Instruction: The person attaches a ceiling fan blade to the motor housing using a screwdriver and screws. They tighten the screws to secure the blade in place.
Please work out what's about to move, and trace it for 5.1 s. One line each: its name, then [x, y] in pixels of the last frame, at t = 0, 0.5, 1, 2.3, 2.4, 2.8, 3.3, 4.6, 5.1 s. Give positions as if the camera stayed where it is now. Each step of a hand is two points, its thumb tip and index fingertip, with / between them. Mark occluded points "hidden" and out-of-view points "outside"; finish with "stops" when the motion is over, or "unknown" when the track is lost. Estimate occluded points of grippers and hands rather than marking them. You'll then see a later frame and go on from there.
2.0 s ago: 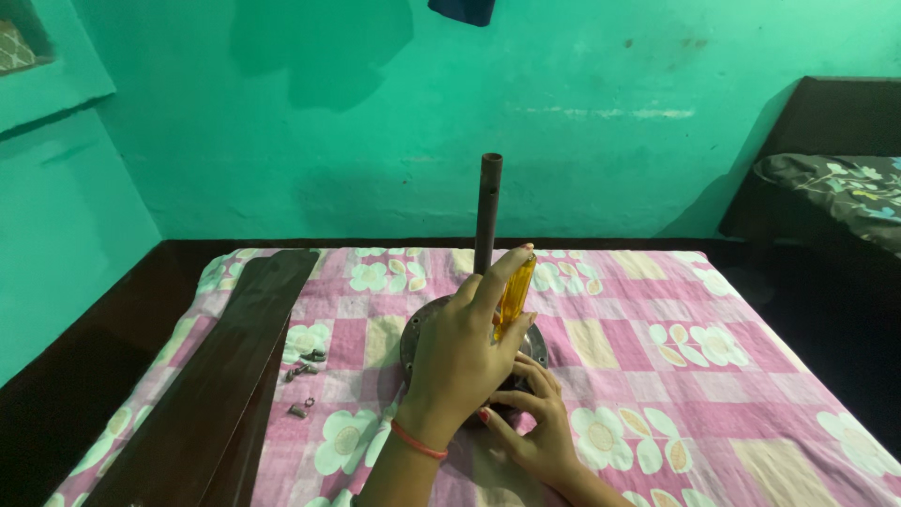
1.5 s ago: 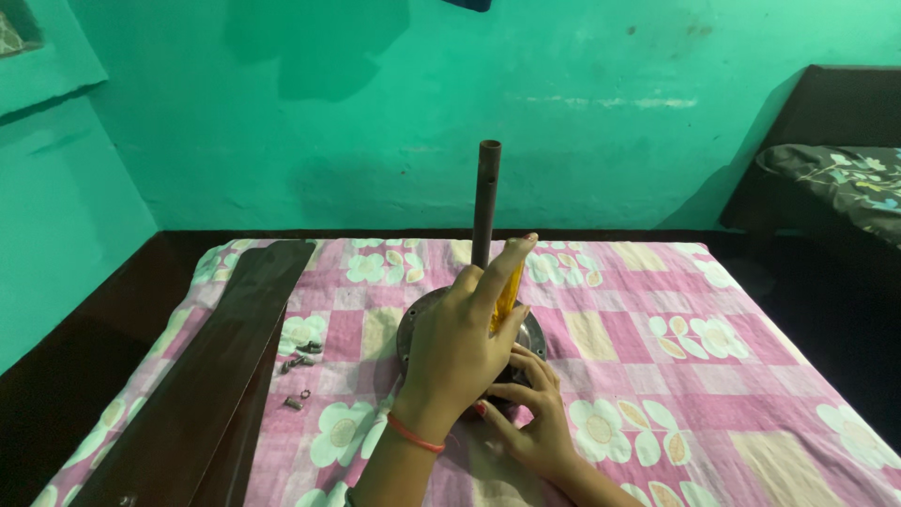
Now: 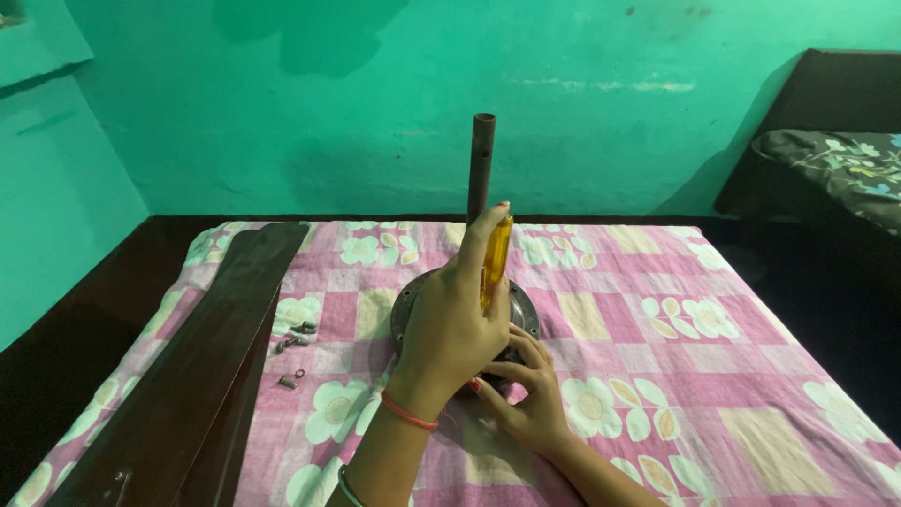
left hand: [512, 277]/[500, 200] [521, 288]/[511, 213] [512, 285]/[515, 214] [503, 286]/[498, 212] [510, 286]/[506, 212] [520, 291]/[522, 217] [520, 292]/[508, 222] [519, 291]/[509, 223] [514, 283]/[507, 211]

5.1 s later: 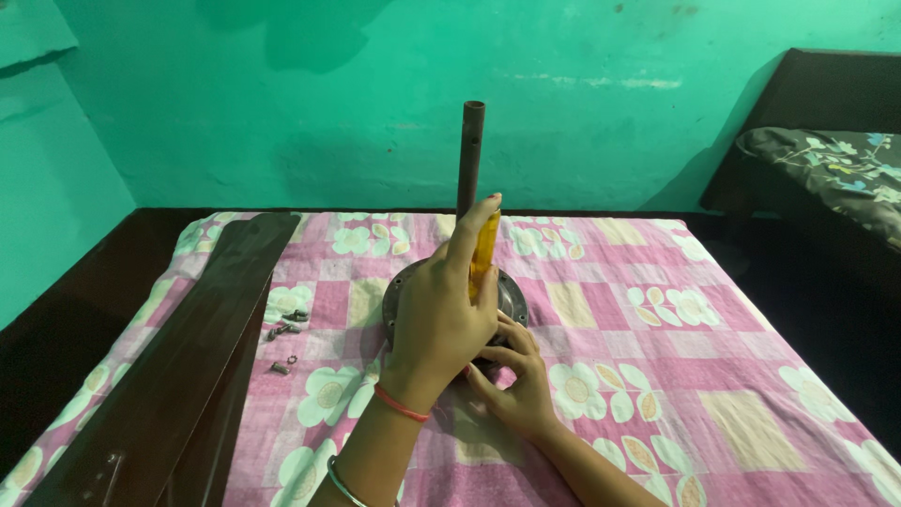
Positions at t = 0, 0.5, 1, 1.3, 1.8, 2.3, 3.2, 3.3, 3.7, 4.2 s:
yellow-handled screwdriver: [480, 268] [484, 276] [481, 273] [480, 270] [481, 265] [481, 272] [454, 432] stops
left hand: [499, 266]/[491, 194] [507, 274]/[501, 205] [503, 277]/[491, 206] [498, 275]/[488, 203] [495, 273]/[489, 193] [500, 280]/[491, 204] [455, 419]/[460, 398] [441, 429]/[453, 403] [469, 356]/[463, 347] [466, 357]/[467, 348]
right hand: [470, 372]/[469, 352] [471, 371]/[469, 351] [469, 371]/[468, 352] [470, 372]/[469, 352] [470, 370]/[470, 351] [469, 373]/[467, 352] [505, 350]/[491, 339] stops

